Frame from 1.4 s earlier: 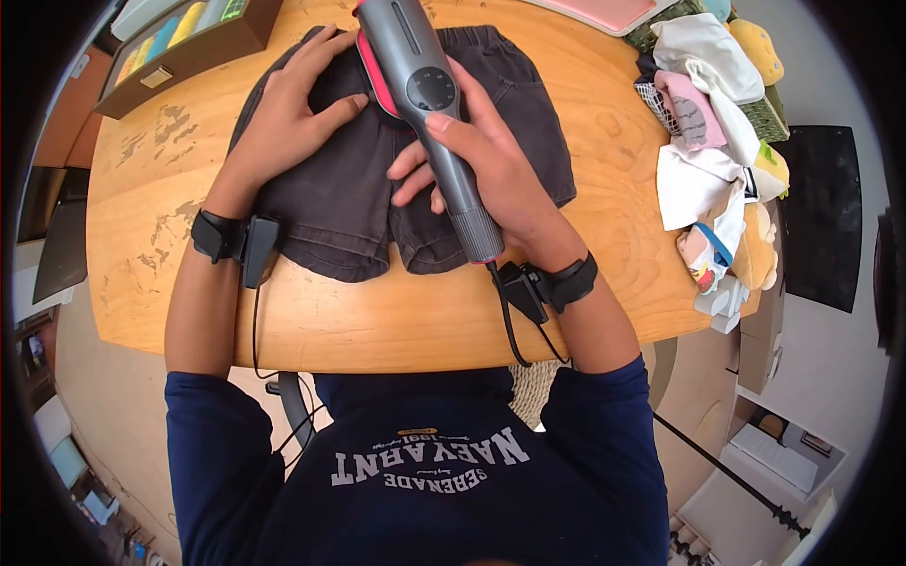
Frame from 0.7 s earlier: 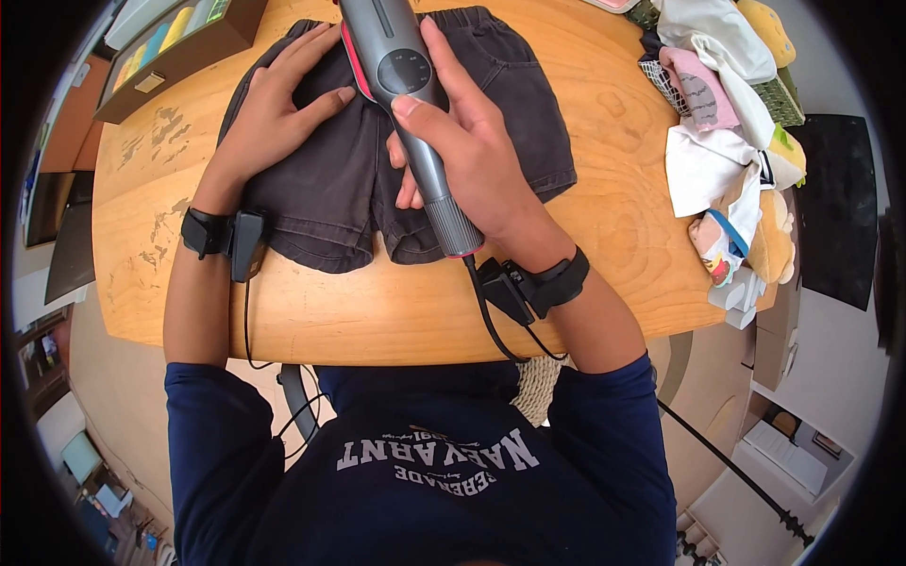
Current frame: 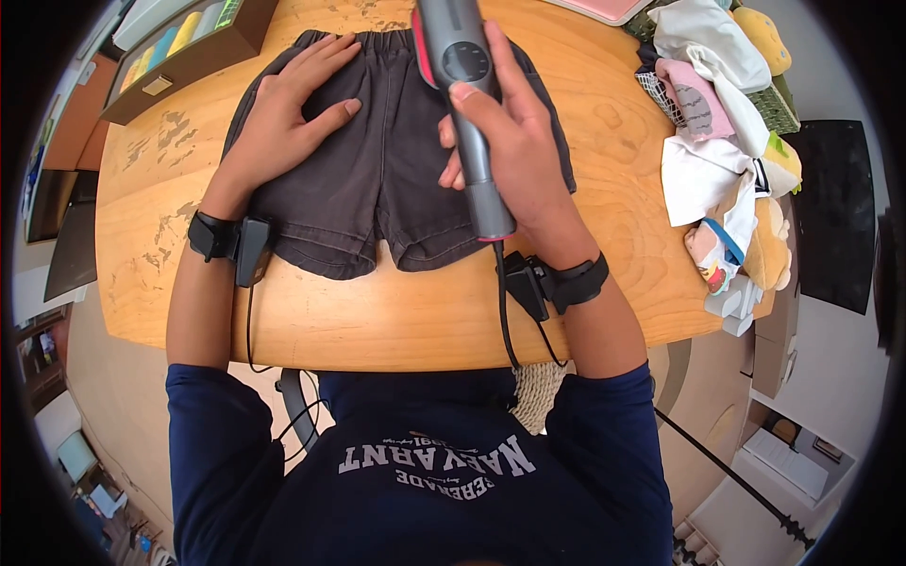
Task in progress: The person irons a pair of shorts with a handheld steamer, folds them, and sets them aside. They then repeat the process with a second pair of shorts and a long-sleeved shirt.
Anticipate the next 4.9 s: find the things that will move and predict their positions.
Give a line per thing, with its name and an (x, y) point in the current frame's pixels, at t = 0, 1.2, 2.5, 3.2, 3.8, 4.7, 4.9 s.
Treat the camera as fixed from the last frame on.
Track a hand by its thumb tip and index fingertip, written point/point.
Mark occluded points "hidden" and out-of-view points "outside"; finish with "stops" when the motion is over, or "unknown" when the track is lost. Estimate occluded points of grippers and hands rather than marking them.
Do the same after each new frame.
grey and pink handheld steamer: (466, 82) (514, 75) (394, 156) (406, 152) (426, 143) (484, 118) (499, 112)
right hand: (451, 93)/(477, 34) (498, 86)/(544, 44) (392, 194)/(425, 98) (396, 185)/(437, 96) (413, 172)/(464, 94) (467, 128)/(521, 78) (483, 120)/(537, 77)

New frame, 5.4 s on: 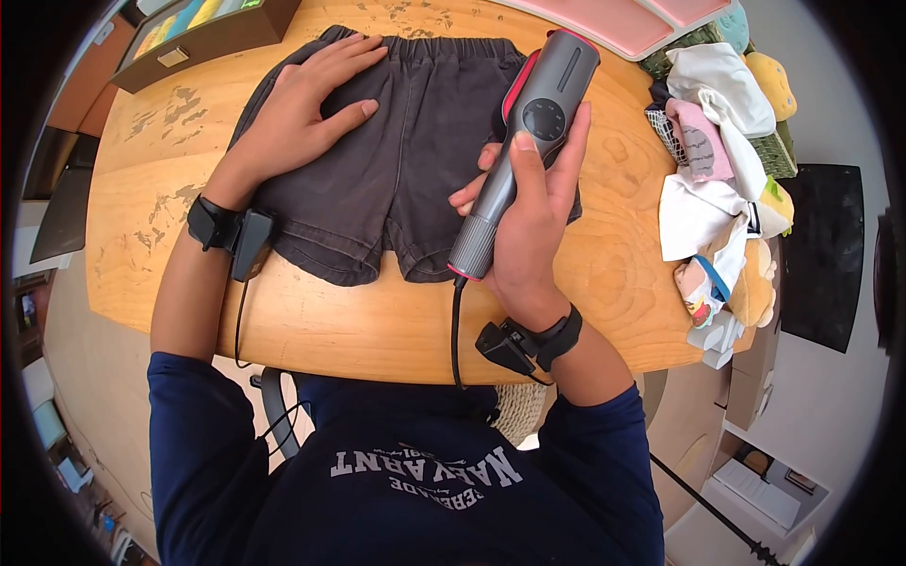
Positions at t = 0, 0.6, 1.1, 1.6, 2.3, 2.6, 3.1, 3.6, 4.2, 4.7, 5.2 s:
grey and pink handheld steamer: (519, 139) (516, 141) (428, 181) (406, 193) (427, 183) stops

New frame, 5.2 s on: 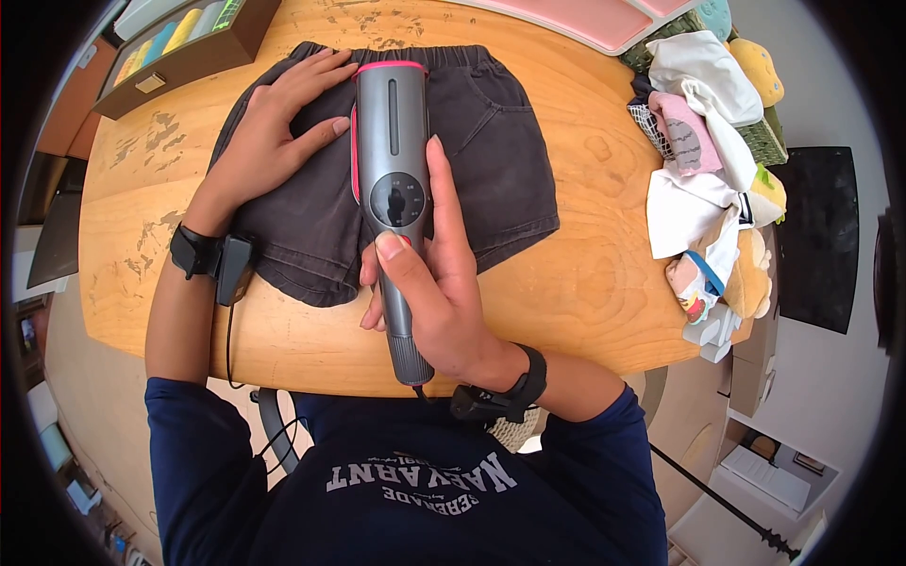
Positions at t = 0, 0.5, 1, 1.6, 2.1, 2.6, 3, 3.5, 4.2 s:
grey and pink handheld steamer: (396, 201) (396, 201) (397, 201) (403, 204) (419, 195) (422, 191) (449, 190) (479, 189) (547, 174)
right hand: (389, 238)/(436, 148) (390, 238)/(435, 149) (389, 238)/(436, 150) (389, 244)/(444, 155) (405, 234)/(463, 151) (408, 228)/(466, 147) (437, 219)/(489, 147) (472, 213)/(518, 146) (543, 182)/(584, 143)

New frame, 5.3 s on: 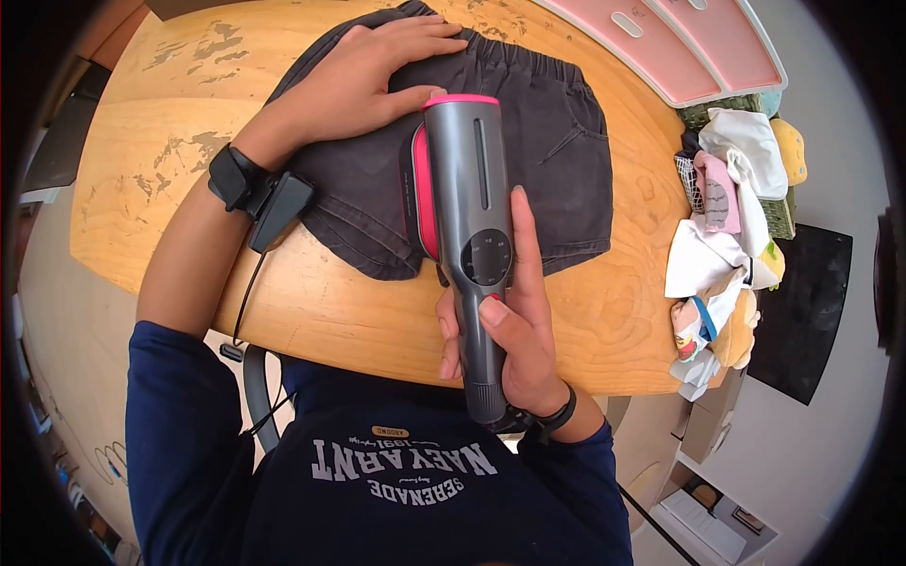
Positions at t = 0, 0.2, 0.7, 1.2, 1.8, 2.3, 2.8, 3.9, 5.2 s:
grey and pink handheld steamer: (474, 241) (485, 238) (500, 235) (525, 232) (547, 222) (612, 252) (623, 268) (505, 303) (563, 299)
right hand: (487, 304)/(513, 196) (492, 294)/(525, 196) (506, 286)/(540, 199) (525, 272)/(564, 196) (553, 256)/(587, 191) (616, 280)/(640, 232) (625, 297)/(656, 250) (506, 359)/(544, 267) (559, 346)/(594, 276)

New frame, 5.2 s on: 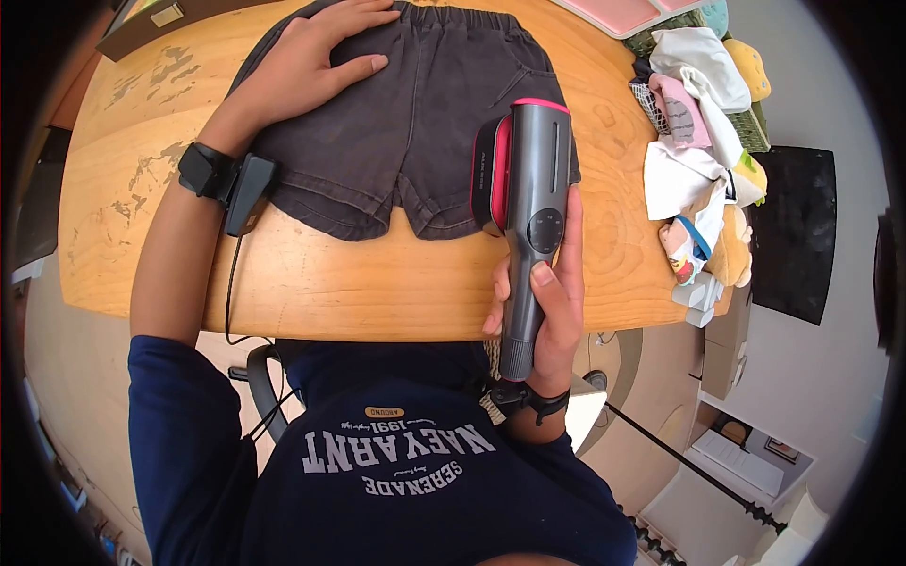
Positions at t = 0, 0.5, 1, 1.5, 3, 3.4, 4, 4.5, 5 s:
grey and pink handheld steamer: (537, 222) (561, 212) (588, 202) (603, 206) (419, 204) (396, 195) (300, 196) (248, 190) (186, 175)
dark grey shorts: (411, 116) (411, 116) (411, 116) (411, 116) (411, 116) (411, 116) (411, 116) (391, 120) (403, 118)
right hand: (541, 266)/(565, 197) (568, 246)/(592, 189) (595, 231)/(616, 184) (603, 235)/(630, 189) (493, 164)/(508, 123) (493, 165)/(512, 123) (491, 183)/(510, 143) (489, 227)/(503, 204) (493, 224)/(504, 220)

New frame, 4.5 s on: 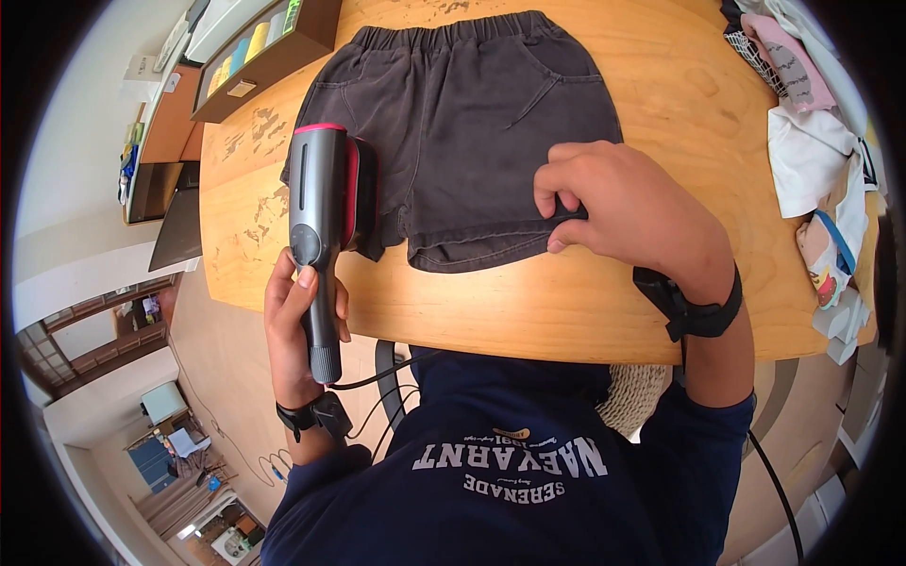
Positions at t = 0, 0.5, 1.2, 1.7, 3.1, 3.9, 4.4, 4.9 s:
grey and pink handheld steamer: (316, 231) (276, 220) (260, 214) (437, 189) (430, 202) (346, 181) (294, 189) (314, 163)
dark grey shorts: (436, 144) (444, 141) (450, 139) (457, 134) (478, 162) stops
left hand: (306, 262)/(326, 247) (263, 242)/(285, 240) (248, 229)/(269, 231) (415, 236)/(409, 224) (414, 241)/(403, 241) (327, 206)/(348, 200) (278, 209)/(305, 210) (289, 203)/(332, 189)
right hand: (561, 241)/(572, 214) (569, 237)/(579, 233) (563, 247)/(570, 218) (560, 247)/(562, 213) (565, 212)/(561, 171) (571, 220)/(570, 167) stops

